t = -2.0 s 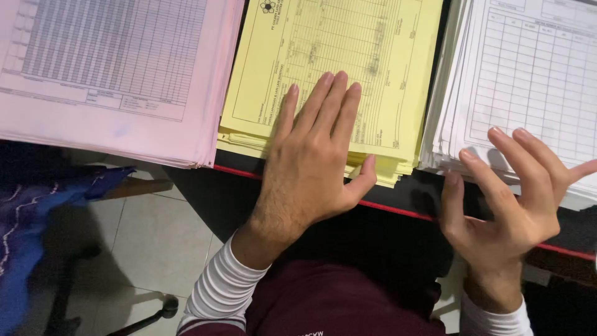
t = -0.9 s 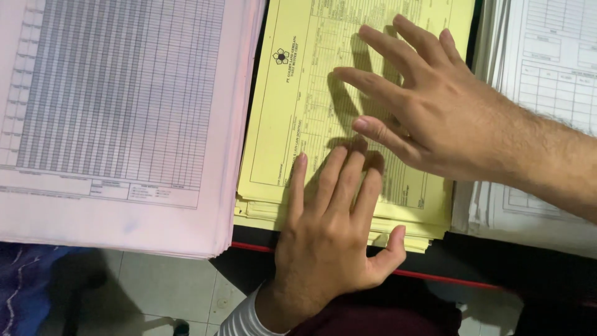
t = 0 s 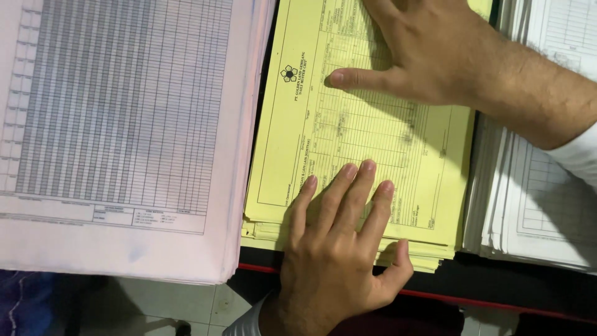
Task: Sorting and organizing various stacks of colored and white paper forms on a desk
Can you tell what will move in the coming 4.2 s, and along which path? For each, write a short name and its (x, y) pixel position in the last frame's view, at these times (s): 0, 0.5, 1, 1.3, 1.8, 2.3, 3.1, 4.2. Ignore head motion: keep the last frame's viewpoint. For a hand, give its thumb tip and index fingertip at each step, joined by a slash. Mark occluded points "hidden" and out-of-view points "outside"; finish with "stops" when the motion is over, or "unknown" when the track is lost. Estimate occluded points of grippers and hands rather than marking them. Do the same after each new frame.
white checklist form: hidden hidden outside outside outside outside (177, 94) (103, 73)
left hand: (404, 242)/(390, 184) (400, 235)/(384, 166) (422, 220)/(388, 181) (420, 181)/(389, 170) outside outside (62, 227)/(90, 225) (78, 223)/(38, 172)

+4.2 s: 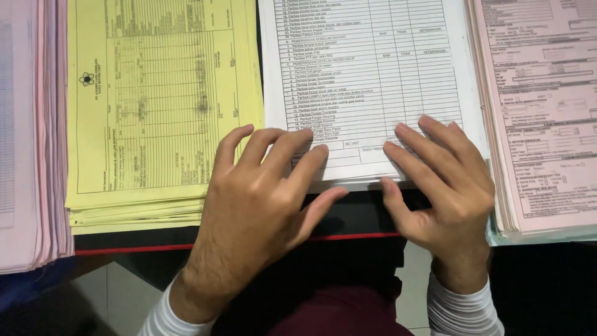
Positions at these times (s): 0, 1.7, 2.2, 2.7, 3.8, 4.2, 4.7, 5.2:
white checklist form: (364, 61) (362, 73) stops
pink form with boxed fields: (548, 98) (548, 98) (548, 98) (548, 98) outside outside outside (546, 123)
right hand: (386, 170)/(387, 147) (344, 74)/(344, 3) (372, 231)/(380, 137) (547, 227)/(594, 191) outside outside outside outside

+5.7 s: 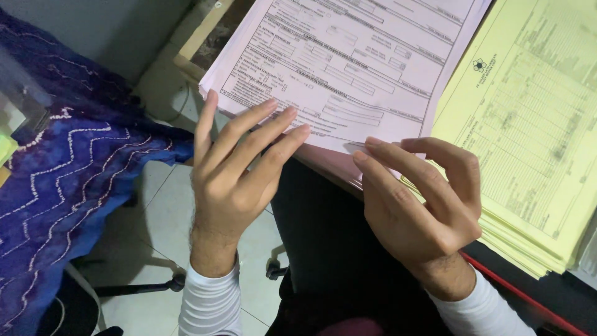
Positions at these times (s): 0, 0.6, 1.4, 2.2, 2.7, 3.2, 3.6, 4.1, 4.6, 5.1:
pink form with boxed fields: (350, 51) (347, 70) (351, 65) stops
left hand: (288, 131)/(305, 132) (294, 146)/(302, 132) (351, 188)/(342, 137) (392, 123)/(345, 5) (356, 61)/(356, 6) (369, 91)/(376, 32) (355, 107)/(366, 66) unknown
right hand: (379, 150)/(357, 156) (443, 208)/(450, 180) (345, 98)/(307, 34) unknown

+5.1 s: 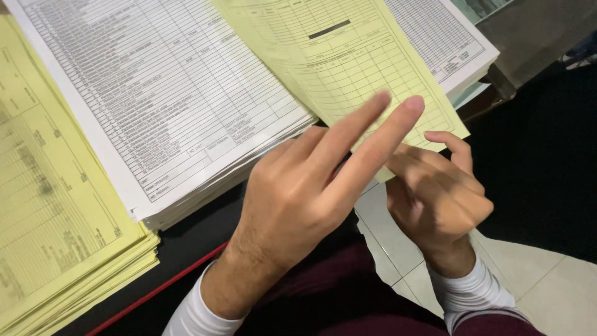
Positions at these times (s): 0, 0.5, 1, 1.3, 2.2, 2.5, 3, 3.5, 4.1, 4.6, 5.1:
yellow table form with black bar: (340, 51) (152, 140) outside outside outside outside (28, 173) stops
left hand: (359, 125)/(410, 102) (162, 262)/(179, 250) outside (35, 332)/(22, 314) (39, 296)/(12, 265) (63, 280)/(19, 253) (62, 281)/(51, 263) (60, 274)/(40, 247) (145, 249)/outside (32, 257)/outside (67, 236)/(22, 197)
right hand: (409, 155)/(388, 164) (381, 161)/(344, 155) (163, 229)/(157, 239) (102, 244)/(92, 253) (104, 225)/(70, 239) (121, 232)/(72, 231) (19, 272)/(41, 240) outside (44, 232)/outside (128, 313)/(11, 239) outside/(92, 328)

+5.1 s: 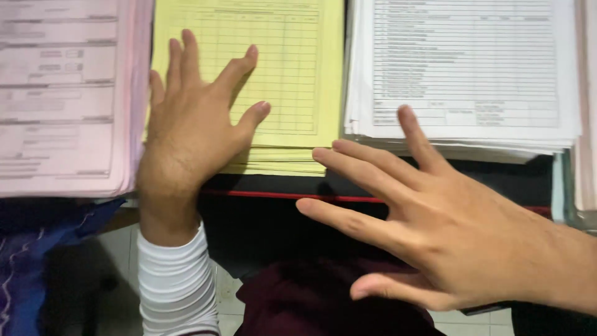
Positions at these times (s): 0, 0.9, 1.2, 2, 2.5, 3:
white dense grid form: hidden outside outside outside outside (543, 73)
left hand: (265, 105)/(253, 49) (475, 119)/(489, 96) (564, 198)/outside outside outside (517, 142)/(518, 143)
right hand: (353, 293)/(305, 199) outside outside outside outside outside

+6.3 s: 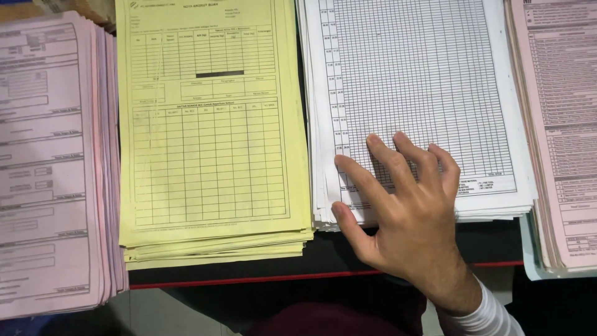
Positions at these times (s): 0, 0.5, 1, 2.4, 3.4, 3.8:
white dense grid form: (415, 89) (414, 90) (412, 106) stops
pink checklist form: (564, 121) (564, 121) (564, 121) (564, 121) (544, 137) (551, 134)
right hand: (334, 201)/(342, 162) (334, 201)/(341, 162) (338, 208)/(359, 173) (555, 251)/(591, 217) outside outside

